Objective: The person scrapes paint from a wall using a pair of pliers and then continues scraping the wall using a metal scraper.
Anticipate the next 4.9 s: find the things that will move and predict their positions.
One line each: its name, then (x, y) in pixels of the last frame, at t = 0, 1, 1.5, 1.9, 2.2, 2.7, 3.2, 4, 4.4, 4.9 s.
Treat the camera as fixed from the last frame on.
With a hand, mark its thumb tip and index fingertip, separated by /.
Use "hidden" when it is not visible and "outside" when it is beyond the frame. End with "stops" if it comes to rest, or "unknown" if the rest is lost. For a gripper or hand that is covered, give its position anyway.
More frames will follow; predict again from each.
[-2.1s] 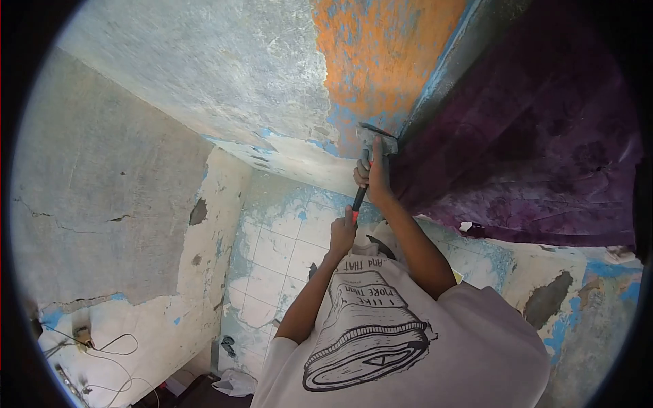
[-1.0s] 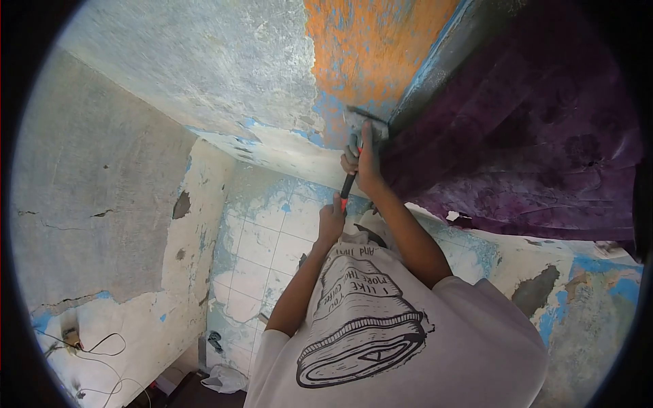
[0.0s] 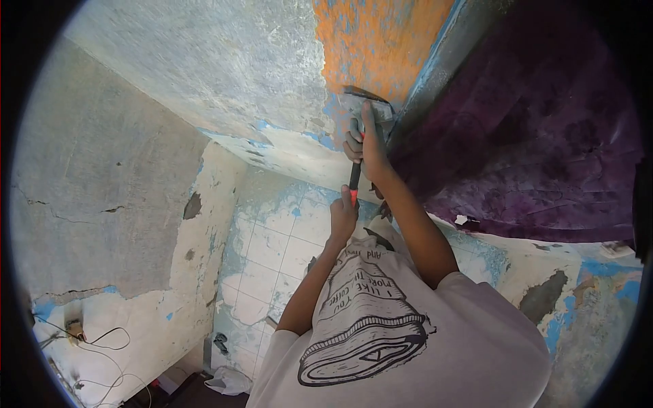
metal paint scraper with black and orange handle: (357, 156) (348, 174) (326, 182) (334, 182) (353, 183) (349, 167) (346, 174) (343, 168) stops
left hand: (344, 188)/(353, 215) (340, 203)/(344, 220) (318, 211)/(336, 226) (323, 214)/(340, 230) (343, 213)/(343, 217) (344, 201)/(337, 193) (342, 205)/(330, 194) (333, 193)/(339, 208) (342, 201)/(328, 190) (344, 192)/(369, 198)
right hand: (366, 110)/(362, 141) (349, 140)/(347, 163) (318, 157)/(321, 160) (328, 142)/(326, 159) (353, 141)/(354, 165) (354, 124)/(351, 150) (346, 129)/(341, 147) (342, 123)/(337, 138) (343, 124)/(340, 140) (341, 172)/(342, 175)

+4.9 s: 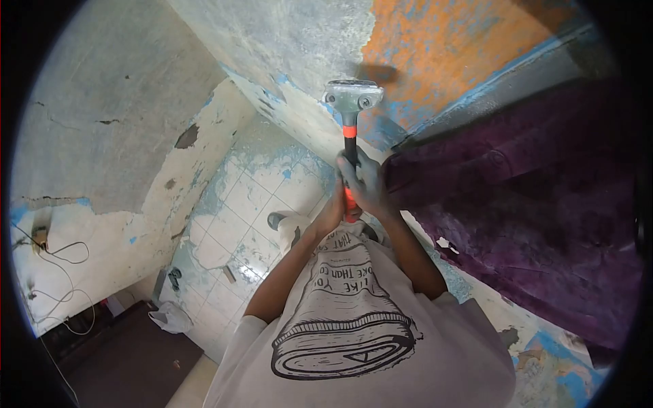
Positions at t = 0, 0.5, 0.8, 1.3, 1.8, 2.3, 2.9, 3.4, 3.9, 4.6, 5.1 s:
metal paint scraper with black and orange handle: (351, 151) (403, 199) (414, 201) (414, 203) (410, 198) (402, 193) (399, 188) (405, 194) (386, 178) (403, 188) (413, 199)
left hand: (339, 177)/(362, 192) (406, 163)/(409, 174) (412, 150)/(423, 166) (412, 153)/(421, 173) (408, 147)/(416, 169) (400, 143)/(410, 166) (394, 139)/(407, 160) (396, 141)/(406, 161) (381, 129)/(394, 152) (401, 133)/(408, 157) (406, 138)/(415, 165)
right hand: (344, 159)/(344, 161) (398, 211)/(398, 201) (409, 238)/(416, 215) (412, 248)/(420, 221) (410, 245)/(415, 221) (404, 240)/(410, 216) (402, 236)/(408, 212) (403, 237)/(410, 212) (392, 228)/(396, 205) (406, 235)/(411, 209) (410, 241)/(416, 215)

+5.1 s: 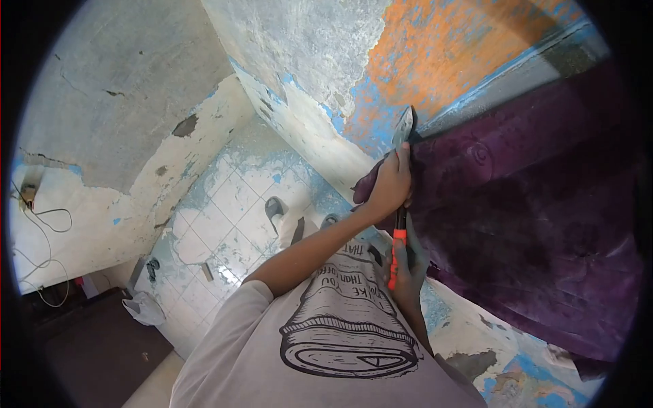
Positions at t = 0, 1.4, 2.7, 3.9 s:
metal paint scraper with black and orange handle: (402, 198) (394, 190) (362, 171) (356, 162)
left hand: (400, 139)/(406, 166) (394, 136)/(401, 164) (355, 150)/(355, 146) (338, 180)/(324, 195)
right hand: (396, 238)/(403, 214) (392, 235)/(398, 212) (366, 159)/(356, 160) (387, 122)/(374, 136)

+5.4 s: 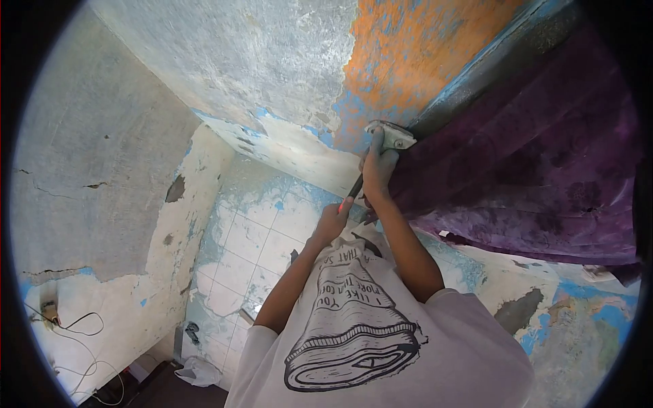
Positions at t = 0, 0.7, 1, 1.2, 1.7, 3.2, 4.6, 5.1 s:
metal paint scraper with black and orange handle: (363, 176) (365, 175) (365, 170) (364, 171) (338, 175) (337, 173) (341, 184) (336, 174)
left hand: (350, 199)/(343, 222) (351, 200)/(344, 221) (353, 196)/(344, 216) (352, 197)/(344, 216) (325, 199)/(322, 218) (329, 196)/(329, 217) (336, 208)/(328, 219) (328, 201)/(324, 209)
right hand: (377, 130)/(371, 150) (375, 128)/(372, 148) (378, 124)/(375, 145) (376, 124)/(373, 145) (347, 141)/(342, 160) (348, 131)/(346, 155) (339, 152)/(342, 165) (335, 143)/(342, 152)

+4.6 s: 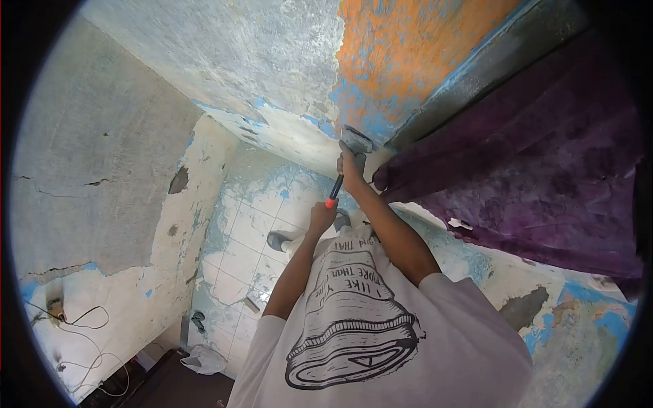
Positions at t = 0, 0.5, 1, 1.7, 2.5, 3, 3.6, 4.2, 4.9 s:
metal paint scraper with black and orange handle: (342, 175) (337, 166) (333, 172) (331, 173) (335, 161) (334, 170) (335, 168) (334, 170) (335, 164)
left hand: (338, 200)/(329, 211) (329, 193)/(326, 201) (325, 199)/(319, 207) (323, 197)/(317, 207) (324, 192)/(319, 200) (323, 197)/(317, 204) (327, 197)/(322, 205) (324, 198)/(319, 206) (328, 191)/(323, 199)
right hand: (339, 142)/(343, 156) (334, 133)/(342, 143) (331, 141)/(340, 151) (332, 139)/(340, 150) (333, 132)/(343, 142) stops

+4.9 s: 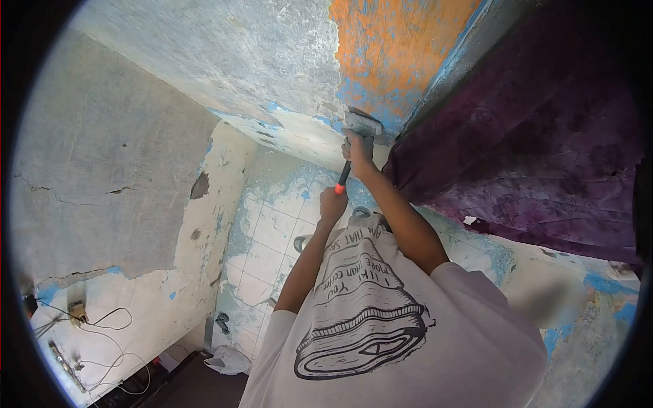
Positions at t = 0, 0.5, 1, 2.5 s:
metal paint scraper with black and orange handle: (349, 161) (342, 167) (352, 177) (406, 194)
left hand: (344, 188)/(340, 197) (333, 192)/(325, 194) (356, 206)/(352, 212) (394, 155)/(405, 163)
right hand: (343, 132)/(354, 141) (337, 140)/(341, 145) (347, 146)/(344, 152) (408, 215)/(407, 208)

